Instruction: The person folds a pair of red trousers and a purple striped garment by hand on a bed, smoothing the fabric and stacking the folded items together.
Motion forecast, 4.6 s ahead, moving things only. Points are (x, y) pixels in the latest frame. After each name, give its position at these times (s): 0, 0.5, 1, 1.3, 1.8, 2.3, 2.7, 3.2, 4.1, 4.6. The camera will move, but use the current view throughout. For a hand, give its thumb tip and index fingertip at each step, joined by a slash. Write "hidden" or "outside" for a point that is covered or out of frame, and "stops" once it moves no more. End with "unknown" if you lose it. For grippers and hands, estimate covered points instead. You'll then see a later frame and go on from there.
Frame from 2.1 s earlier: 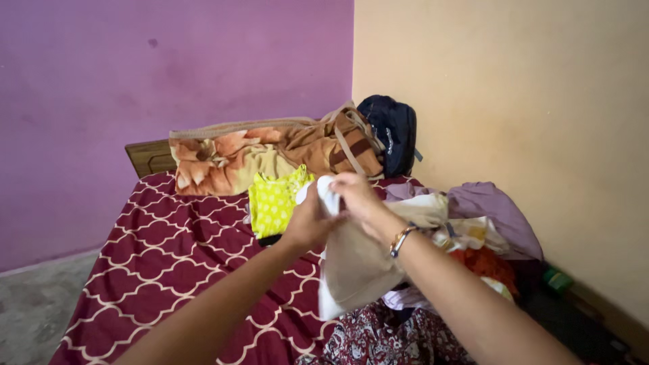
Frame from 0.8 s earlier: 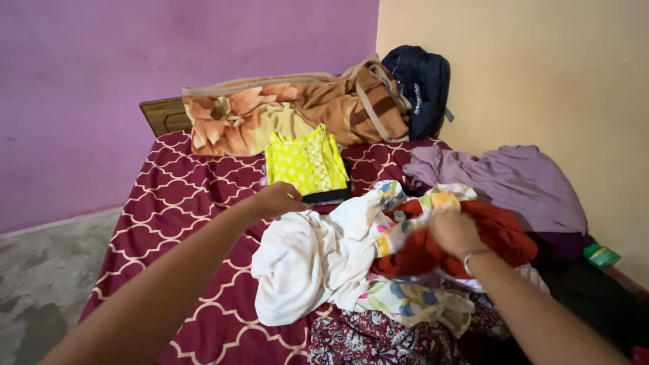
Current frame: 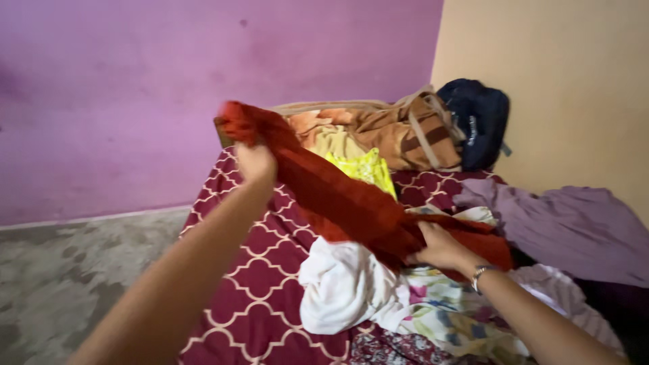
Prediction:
red trousers: (345, 203) (255, 293) (222, 306) (234, 305) (251, 303) (271, 326) (193, 336) (211, 297) (227, 276) (255, 292)
white garment: (347, 286) (347, 286) (347, 286) (332, 277) (381, 278) (508, 297) (454, 271) stops
white floral-print garment: (456, 309) (456, 309) (456, 309) (456, 309) (439, 285) (537, 287) (458, 245) stops
left hand: (257, 148)/(250, 140) (230, 260)/(230, 247) (284, 302)/(276, 268) (223, 259)/(233, 250) (264, 245)/(271, 241) (322, 240)/(320, 238) (218, 266)/(210, 264) (191, 296)/(186, 291) (145, 194)/(146, 196) (277, 214)/(270, 193)
right hand: (410, 260)/(414, 224) (365, 288)/(364, 254) (281, 254)/(281, 252) (329, 312)/(336, 257) (409, 249)/(412, 250) (483, 257)/(469, 245) (316, 295)/(312, 276) (257, 294)/(258, 274) (323, 213)/(320, 203) (283, 160)/(274, 156)

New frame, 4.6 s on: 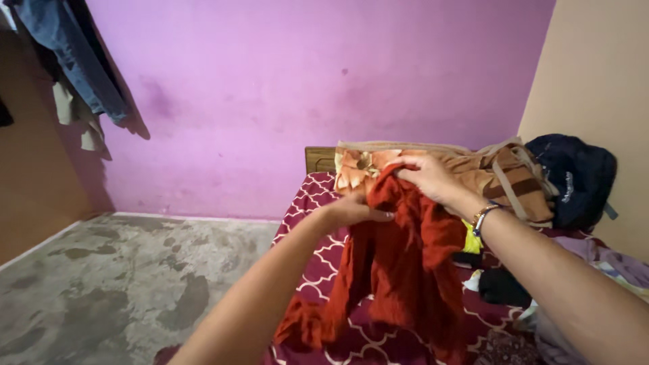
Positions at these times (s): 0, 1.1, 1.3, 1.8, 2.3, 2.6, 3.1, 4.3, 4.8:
red trousers: (401, 259) (372, 228) (380, 235) (396, 275) (393, 272) (396, 257) (395, 276) (402, 284) (406, 285)
left hand: (391, 217)/(380, 201) (343, 153)/(343, 165) (347, 205)/(338, 205) (398, 221)/(400, 178) (378, 230)/(380, 216) (365, 209)/(366, 198) (400, 200)/(408, 183) (427, 208)/(411, 175) (474, 216)/(457, 176)
right hand: (398, 175)/(389, 171) (430, 159)/(440, 146) (453, 154)/(467, 139) (394, 209)/(385, 202) (397, 202)/(391, 196) (427, 184)/(424, 177) (389, 214)/(390, 177) (409, 195)/(410, 188) (463, 243)/(452, 193)

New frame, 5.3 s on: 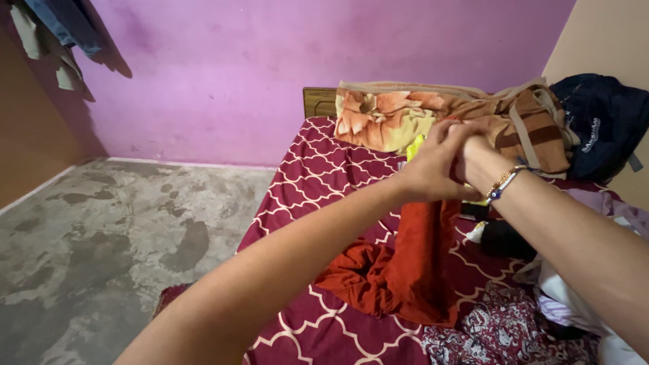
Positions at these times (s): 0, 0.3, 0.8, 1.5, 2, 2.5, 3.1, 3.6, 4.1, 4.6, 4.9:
red trousers: (416, 248) (416, 229) (425, 207) (404, 208) (390, 211) (356, 98) (347, 117) (365, 178) (355, 212) (353, 204) (347, 204)
left hand: (474, 201)/(481, 125) (440, 162)/(428, 111) (321, 162)/(324, 165) (370, 189)/(371, 183) (330, 116)/(334, 142) outside (306, 69)/(303, 65) (332, 122)/(336, 131) (338, 156)/(329, 162) (365, 144)/(360, 156) (371, 144)/(361, 153)
right hand: (479, 107)/(456, 104) (423, 127)/(419, 121) (485, 93)/(485, 85) (440, 101)/(432, 93) (435, 143)/(446, 142) (429, 3)/outside (441, 49)/(425, 52) (459, 135)/(440, 133) (393, 168)/(402, 173) (371, 145)/(381, 145) (374, 149)/(367, 140)

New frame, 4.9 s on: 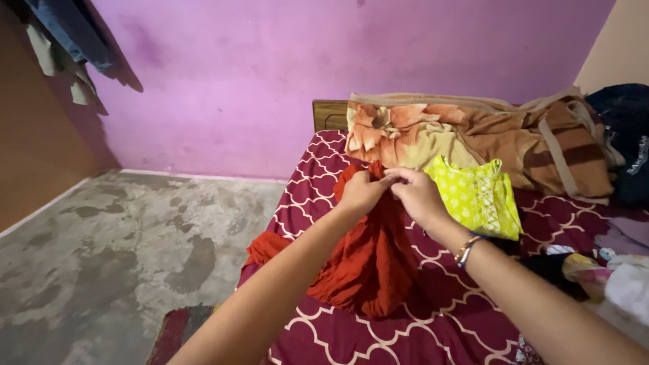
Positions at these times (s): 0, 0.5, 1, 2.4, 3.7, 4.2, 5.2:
red trousers: (360, 253) (377, 233) (372, 207) (376, 197) (358, 169) (358, 213) (381, 209)
left hand: (390, 178)/(377, 187) (383, 173)/(375, 150) (372, 145)/(383, 137) (345, 189)/(352, 175) (257, 139)/(262, 137) (301, 183)/(312, 185) (373, 99)/(379, 103)
right hand: (394, 187)/(385, 175) (409, 179)/(405, 131) (420, 153)/(422, 122) (503, 71)/(498, 65) (543, 75)/(540, 68) (519, 148)/(514, 136) (441, 147)/(415, 163)

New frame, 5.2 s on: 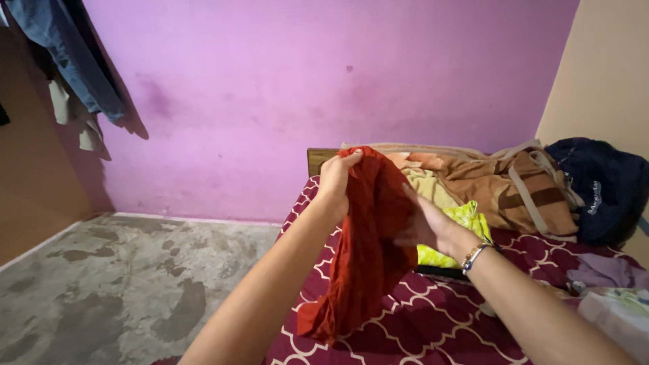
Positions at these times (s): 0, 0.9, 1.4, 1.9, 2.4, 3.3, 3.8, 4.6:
red trousers: (367, 238) (380, 244) (379, 242) (361, 181) (359, 268) (360, 303) (355, 321) (354, 320)
left hand: (359, 151)/(363, 154) (311, 145)/(313, 151) (324, 170)/(329, 170) (304, 108)/(309, 99) (314, 278)/(320, 275) (321, 333)/(319, 336) outside (309, 323)/(289, 305)
right hand: (413, 188)/(395, 202) (425, 155)/(420, 151) (425, 168)/(420, 163) (406, 99)/(400, 90) (415, 279)/(409, 278) (409, 353)/(415, 353) outside (394, 331)/(409, 316)

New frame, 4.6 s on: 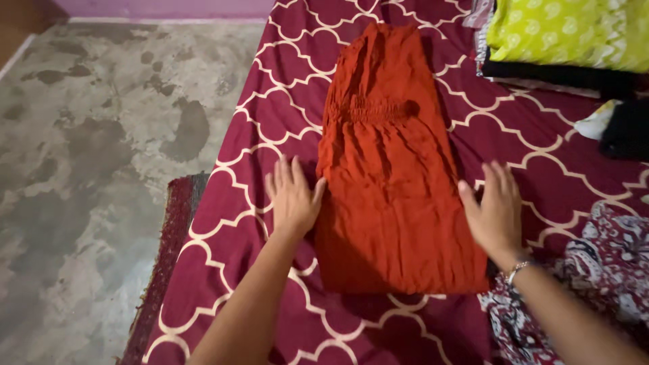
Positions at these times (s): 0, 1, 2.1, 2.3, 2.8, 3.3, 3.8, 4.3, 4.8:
red trousers: (393, 172) (390, 154) (394, 169) (395, 172) (396, 170) (398, 170) (393, 166) (401, 140) (397, 105)
left hand: (325, 179)/(293, 156) (389, 121)/(383, 119) (347, 141)/(336, 151) (346, 148)/(336, 164) (335, 177)/(323, 185) (336, 243)/(322, 226) (355, 247)/(355, 221) (346, 213)/(349, 210) (330, 85)/(327, 89)
right hand: (455, 184)/(480, 161) (406, 122)/(400, 112) (430, 151)/(449, 160) (441, 166)/(447, 176) (462, 180)/(474, 190) (480, 238)/(494, 221) (465, 257)/(441, 231) (485, 222)/(470, 215) (462, 74)/(465, 65)

